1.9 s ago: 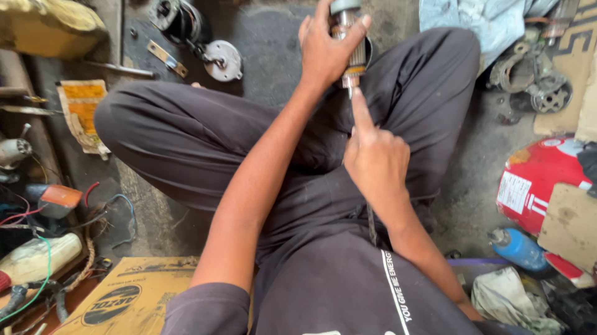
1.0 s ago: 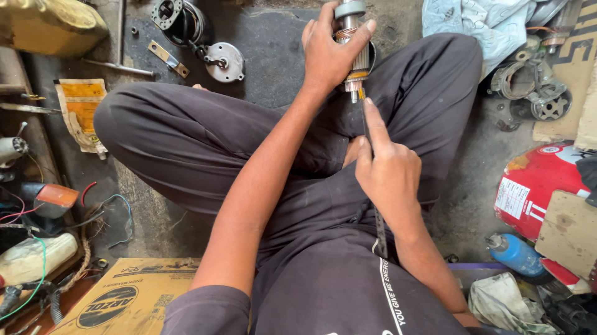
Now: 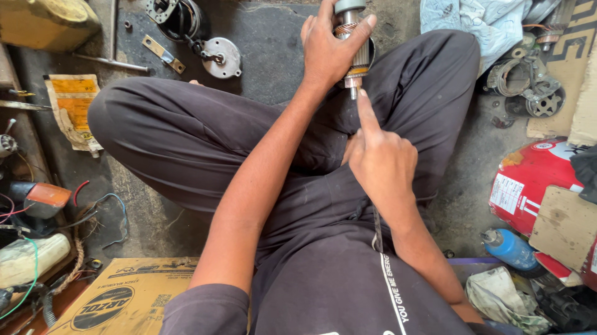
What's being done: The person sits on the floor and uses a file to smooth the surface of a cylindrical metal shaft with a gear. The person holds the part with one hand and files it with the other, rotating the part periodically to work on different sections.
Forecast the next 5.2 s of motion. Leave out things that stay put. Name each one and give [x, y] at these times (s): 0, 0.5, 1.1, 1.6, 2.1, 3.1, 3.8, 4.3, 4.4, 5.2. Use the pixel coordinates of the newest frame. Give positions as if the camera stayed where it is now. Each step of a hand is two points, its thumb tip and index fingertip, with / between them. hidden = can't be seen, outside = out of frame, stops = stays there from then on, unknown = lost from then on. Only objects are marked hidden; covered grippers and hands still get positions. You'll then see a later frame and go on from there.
thin yellow-tipped blade (file): [369, 167] [369, 171] [370, 174] [368, 172] [366, 167] [372, 176] [368, 167] [371, 176] [366, 168] [379, 184]

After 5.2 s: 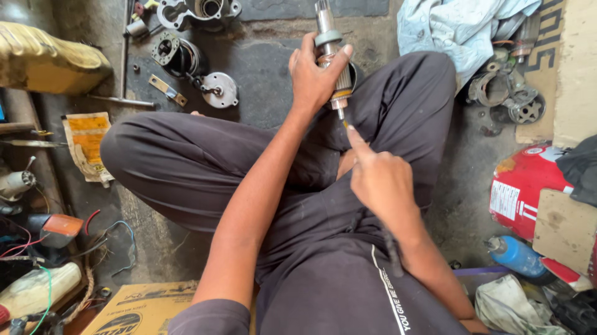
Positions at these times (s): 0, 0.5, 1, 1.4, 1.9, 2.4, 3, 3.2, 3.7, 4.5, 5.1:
thin yellow-tipped blade (file): [372, 198] [367, 185] [362, 183] [362, 184] [360, 181] [369, 188] [362, 184] [365, 181] [363, 187] [370, 191] [363, 184]
right hand: [357, 160]/[350, 125] [355, 153]/[355, 117] [352, 150]/[351, 114] [352, 151]/[351, 114] [354, 151]/[349, 114] [355, 150]/[352, 113] [354, 149]/[353, 113] [355, 149]/[352, 112] [352, 148]/[349, 109] [358, 158]/[360, 122] [353, 153]/[357, 116]

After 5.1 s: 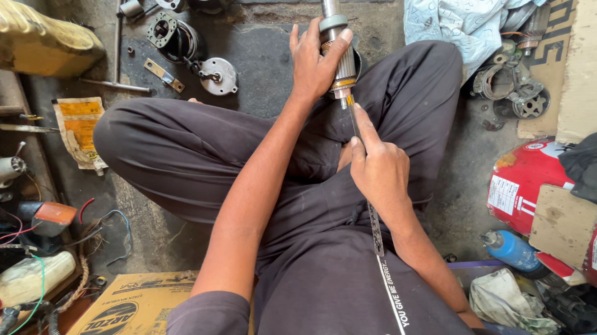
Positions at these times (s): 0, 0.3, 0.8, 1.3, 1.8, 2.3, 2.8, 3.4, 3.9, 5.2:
right hand: [355, 143]/[360, 104] [355, 139]/[358, 101] [348, 146]/[346, 114] [357, 144]/[360, 108] [356, 138]/[356, 100] stops

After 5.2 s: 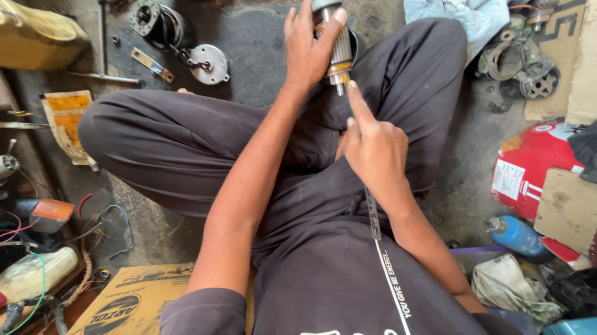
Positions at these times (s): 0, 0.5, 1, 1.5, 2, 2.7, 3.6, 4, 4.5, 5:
thin yellow-tipped blade (file): [361, 157] [369, 167] [361, 159] [368, 162] [368, 168] [378, 181] [367, 164] [365, 159] [369, 160] [368, 177]
right hand: [354, 127]/[356, 88] [356, 125]/[354, 85] [354, 129]/[354, 90] [354, 128]/[356, 88] [356, 128]/[355, 89] [355, 142]/[349, 106] [355, 131]/[359, 92] [356, 126]/[359, 86] [356, 124]/[357, 85] [349, 140]/[348, 103]

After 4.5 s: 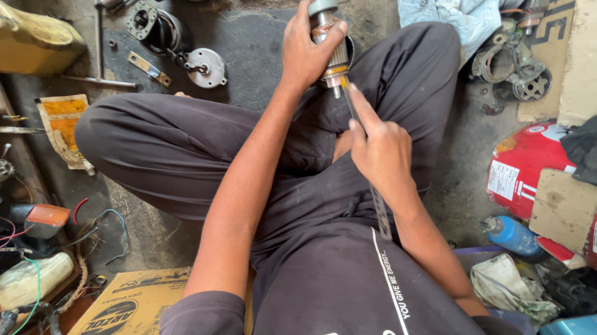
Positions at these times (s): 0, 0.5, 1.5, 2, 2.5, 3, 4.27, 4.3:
thin yellow-tipped blade (file): [366, 159] [365, 177] [367, 159] [362, 154] [362, 172] [364, 161] [367, 154] [364, 153]
right hand: [352, 123]/[352, 85] [345, 139]/[344, 102] [353, 128]/[354, 90] [348, 120]/[350, 82] [344, 138]/[347, 98] [351, 129]/[355, 89] [353, 122]/[352, 83] [353, 122]/[352, 83]

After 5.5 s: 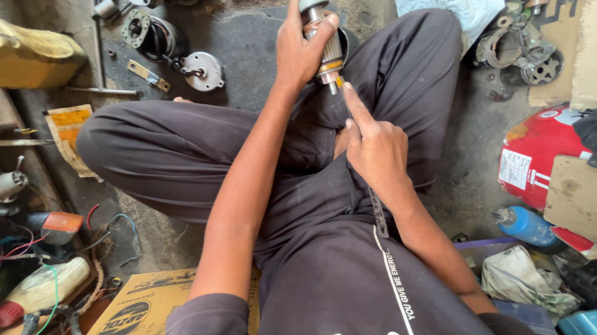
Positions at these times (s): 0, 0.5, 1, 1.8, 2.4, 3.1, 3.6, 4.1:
thin yellow-tipped blade (file): [362, 157] [357, 154] [378, 178] [364, 158] [369, 156] [373, 158] [370, 155] [366, 150]
left hand: [331, 18]/[315, 1] [333, 17]/[317, 10] [329, 19]/outside [331, 20]/[315, 6] [332, 17]/outside [334, 19]/outside [333, 16]/[319, 1] [334, 19]/[318, 14]
right hand: [348, 122]/[347, 83] [345, 119]/[347, 79] [355, 138]/[356, 100] [347, 124]/[348, 87] [352, 119]/[349, 81] stops

